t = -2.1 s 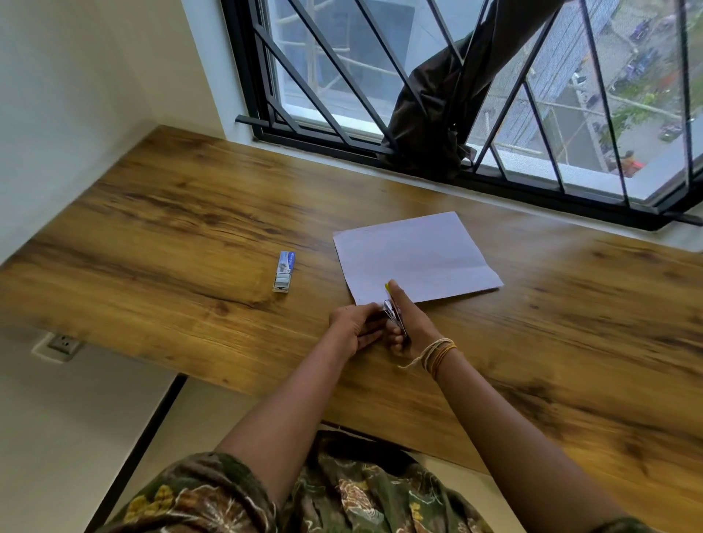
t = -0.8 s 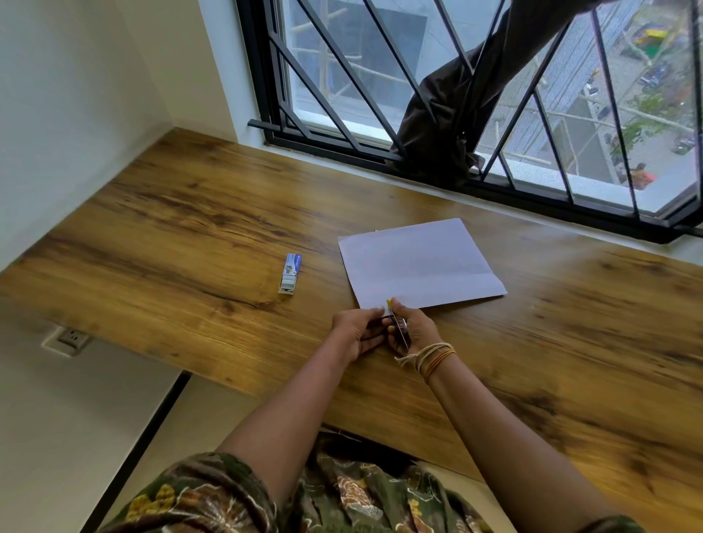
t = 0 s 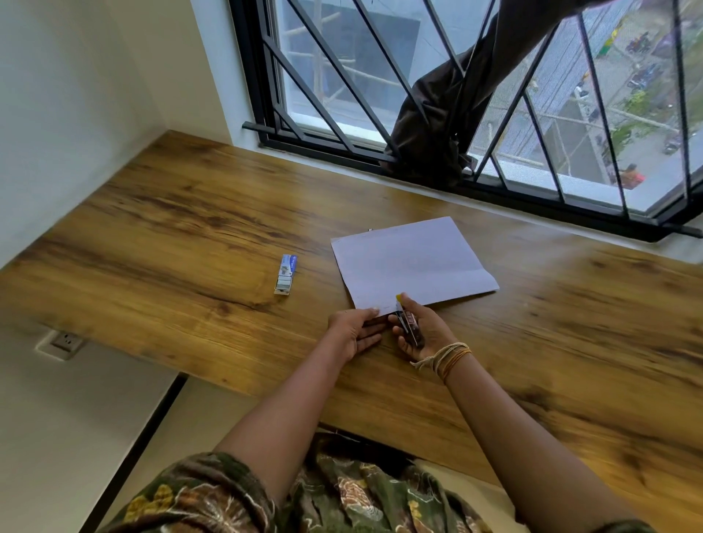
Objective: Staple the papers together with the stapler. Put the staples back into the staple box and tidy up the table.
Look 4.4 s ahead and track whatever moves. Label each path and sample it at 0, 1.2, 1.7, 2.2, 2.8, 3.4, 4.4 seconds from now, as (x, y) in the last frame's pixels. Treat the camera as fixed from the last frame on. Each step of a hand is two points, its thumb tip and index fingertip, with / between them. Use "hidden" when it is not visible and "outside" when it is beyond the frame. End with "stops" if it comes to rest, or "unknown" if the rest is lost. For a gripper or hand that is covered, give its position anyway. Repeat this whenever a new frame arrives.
yellow and silver stapler: (409, 324) (439, 326) (487, 330) stops
left hand: (380, 313)/(380, 313) (380, 311)/(381, 312) (379, 311)/(381, 312) (366, 305)/(373, 313) (372, 288)/(367, 297) (371, 286)/(362, 299) (347, 314)/(358, 307)
right hand: (398, 293)/(390, 312) (430, 295)/(430, 317) (473, 317)/(501, 324) (397, 312)/(391, 310) (393, 305)/(391, 305) (403, 301)/(402, 301) (404, 322)/(403, 314)

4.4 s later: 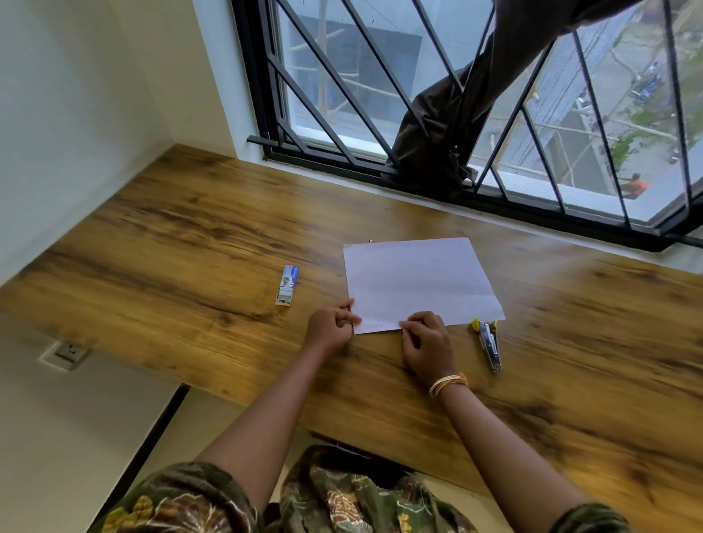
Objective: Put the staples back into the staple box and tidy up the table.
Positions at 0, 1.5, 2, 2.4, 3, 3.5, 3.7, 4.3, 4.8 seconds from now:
white paper sheets: (420, 284) (437, 297) stops
yellow and silver stapler: (488, 344) (400, 304) (369, 284) (349, 249) (340, 248) stops
left hand: (348, 325)/(359, 318) (328, 323)/(341, 319) (269, 323)/(272, 314) (265, 314)/(256, 291) (260, 310)/(258, 287) (258, 298)/(271, 280) (270, 299)/(281, 283) (288, 277)/(286, 280) (287, 270)/(284, 270)
right hand: (405, 333)/(403, 325) (399, 314)/(405, 292) (368, 290)/(370, 271) (344, 252)/(352, 238) (306, 274)/(302, 257) (312, 278)/(299, 273) (309, 276)/(297, 269) (314, 281)/(293, 276) (316, 295)/(311, 278)

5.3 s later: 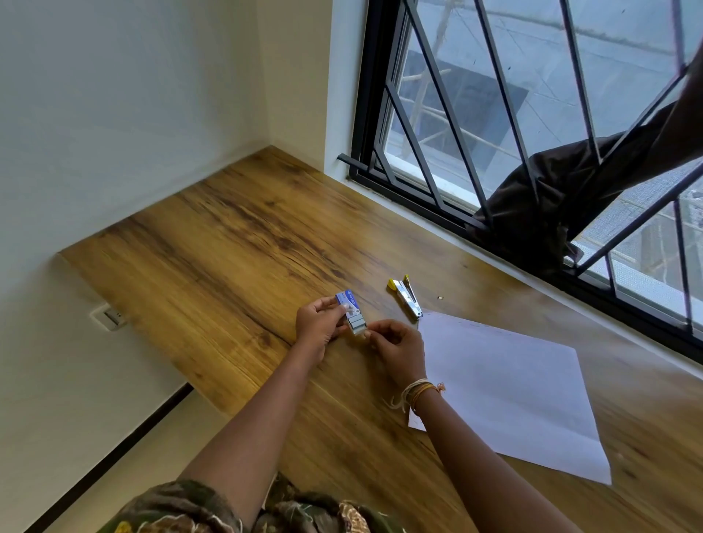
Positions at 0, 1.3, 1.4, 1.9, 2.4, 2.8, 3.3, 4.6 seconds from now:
small blue staple box: (350, 309) (352, 309) (351, 309) (351, 308) (360, 309) (375, 296) (384, 290) (383, 295)
left hand: (347, 308)/(341, 302) (350, 310)/(344, 298) (349, 310)/(343, 298) (348, 311)/(344, 300) (360, 313)/(348, 294) (370, 299)/(362, 283) (374, 306)/(374, 283) (424, 388)/(434, 356)
right hand: (368, 335)/(367, 327) (365, 330)/(360, 323) (363, 327)/(359, 323) (361, 323)/(364, 314) (380, 325)/(379, 315) (417, 328)/(413, 320) (454, 346)/(449, 333) (522, 441)/(534, 408)

